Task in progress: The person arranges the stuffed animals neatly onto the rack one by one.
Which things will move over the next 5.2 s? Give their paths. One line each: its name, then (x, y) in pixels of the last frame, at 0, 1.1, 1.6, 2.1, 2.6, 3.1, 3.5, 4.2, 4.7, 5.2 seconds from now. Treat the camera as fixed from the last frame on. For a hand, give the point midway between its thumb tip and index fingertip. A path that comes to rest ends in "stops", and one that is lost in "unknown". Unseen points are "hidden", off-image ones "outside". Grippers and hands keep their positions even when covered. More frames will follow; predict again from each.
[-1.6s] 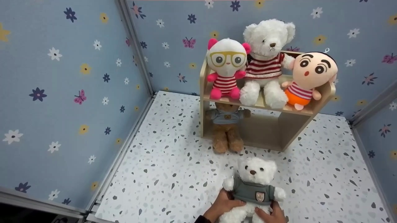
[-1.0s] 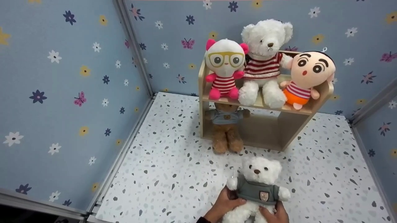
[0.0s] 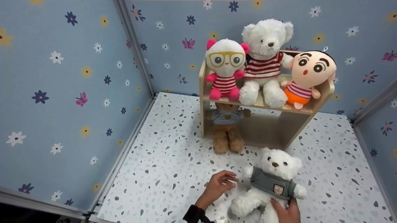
white teddy bear in gray-green shirt: (271, 185) (270, 186) (272, 187) (268, 183) (264, 176) (264, 164) (263, 159) (269, 146) (271, 144) (270, 142)
left hand: (231, 175) (197, 79) (200, 75) stops
right hand: (273, 192) (273, 193) (274, 194) (272, 189) (268, 179) (267, 168) (266, 163) (270, 151) (272, 149) (272, 145)

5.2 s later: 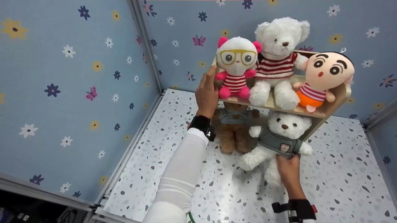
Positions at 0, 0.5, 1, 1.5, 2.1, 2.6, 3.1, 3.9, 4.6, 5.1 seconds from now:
white teddy bear in gray-green shirt: (279, 144) (281, 143) (282, 142) (281, 138) (281, 135) (279, 134) (277, 134) stops
right hand: (280, 147) (283, 143) (286, 142) (286, 137) (286, 132) (284, 131) (281, 138) unknown

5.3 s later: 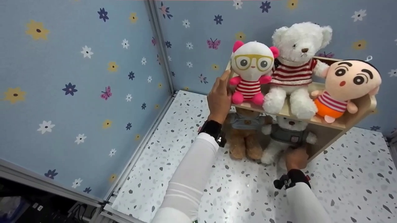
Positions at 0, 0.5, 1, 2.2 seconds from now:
right hand: (290, 145) (291, 144) (279, 152) (270, 206)

